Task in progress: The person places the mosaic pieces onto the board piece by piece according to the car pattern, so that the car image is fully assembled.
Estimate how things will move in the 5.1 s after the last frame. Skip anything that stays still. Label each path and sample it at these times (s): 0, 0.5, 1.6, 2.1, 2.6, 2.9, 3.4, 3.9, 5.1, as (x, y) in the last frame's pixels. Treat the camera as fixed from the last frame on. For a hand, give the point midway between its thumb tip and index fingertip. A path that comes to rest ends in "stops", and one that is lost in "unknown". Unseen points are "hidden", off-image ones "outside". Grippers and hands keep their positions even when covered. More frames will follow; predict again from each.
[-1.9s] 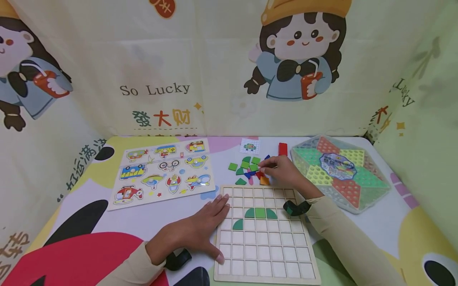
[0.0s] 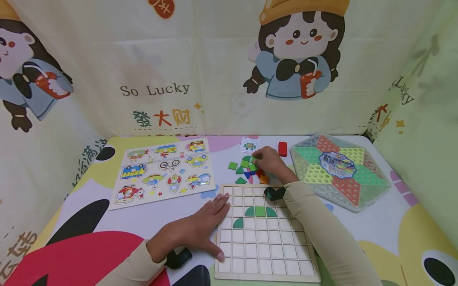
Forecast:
light green square tile: (253, 160) (255, 159) (256, 171) (255, 174) (250, 191) (249, 203) (250, 219) (249, 224) (250, 223)
right hand: (253, 160) (255, 158) (255, 170) (253, 173) (249, 190) (248, 203) (247, 218) (246, 222) (259, 196)

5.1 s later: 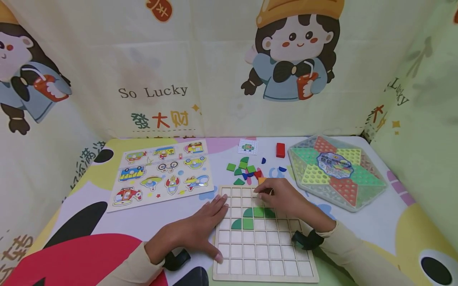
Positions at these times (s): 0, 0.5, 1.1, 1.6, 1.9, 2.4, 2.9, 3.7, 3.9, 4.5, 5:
orange square tile: (261, 180) (261, 180) (261, 181) (261, 181) (261, 181) (261, 181) (261, 183) (258, 204) (257, 211) (257, 223) (257, 225)
right hand: (257, 197) (264, 182) (263, 179) (261, 179) (261, 180) (261, 180) (262, 181) (259, 204) (257, 210) (256, 223) (254, 224)

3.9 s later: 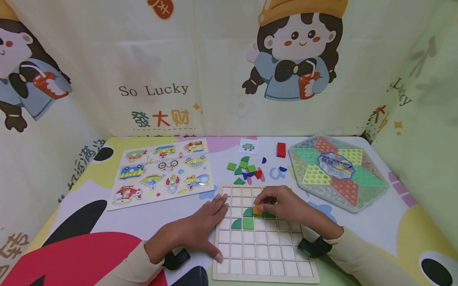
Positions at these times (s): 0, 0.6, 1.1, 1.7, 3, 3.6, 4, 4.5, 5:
orange square tile: (258, 211) (258, 223) stops
right hand: (258, 210) (256, 223) (255, 224) (257, 223) (262, 185) (261, 172) stops

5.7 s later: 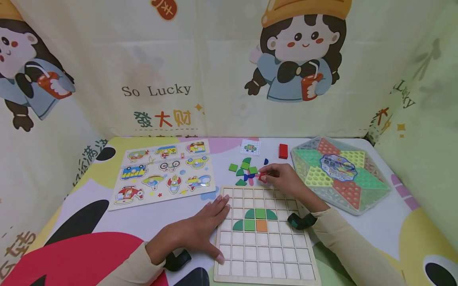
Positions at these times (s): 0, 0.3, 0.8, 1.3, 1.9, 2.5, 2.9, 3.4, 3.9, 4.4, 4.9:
red quarter-circle tile: (263, 176) (264, 183) (264, 197) (271, 211) (272, 224) stops
right hand: (261, 177) (263, 183) (264, 197) (269, 210) (270, 223) (269, 226) (270, 224) (267, 214) (260, 194) (246, 184) (238, 181)

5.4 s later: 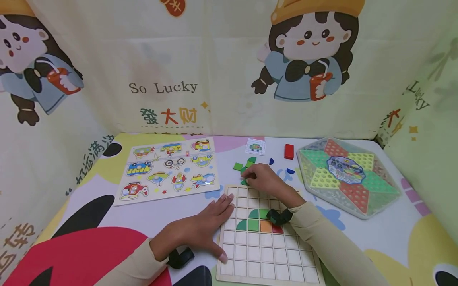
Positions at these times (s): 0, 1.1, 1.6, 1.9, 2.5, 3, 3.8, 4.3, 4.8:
dark green quarter-circle tile: (244, 182) (254, 173) (258, 175) (259, 179) (266, 190) (276, 209) (287, 224) (289, 228) (289, 229)
right hand: (243, 180) (250, 177) (255, 178) (254, 180) (264, 192) (275, 211) (286, 225) (287, 228) (289, 222)

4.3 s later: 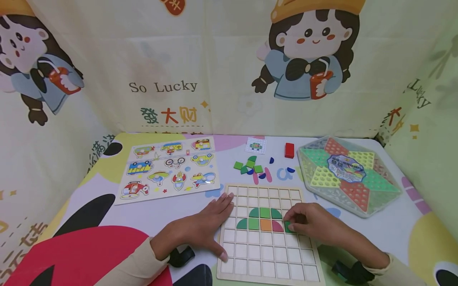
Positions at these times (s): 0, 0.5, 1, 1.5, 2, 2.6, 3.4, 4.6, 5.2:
right hand: (288, 227) (289, 221) (287, 201) (276, 186) (268, 166) (258, 157) (253, 161) (253, 164) (257, 160)

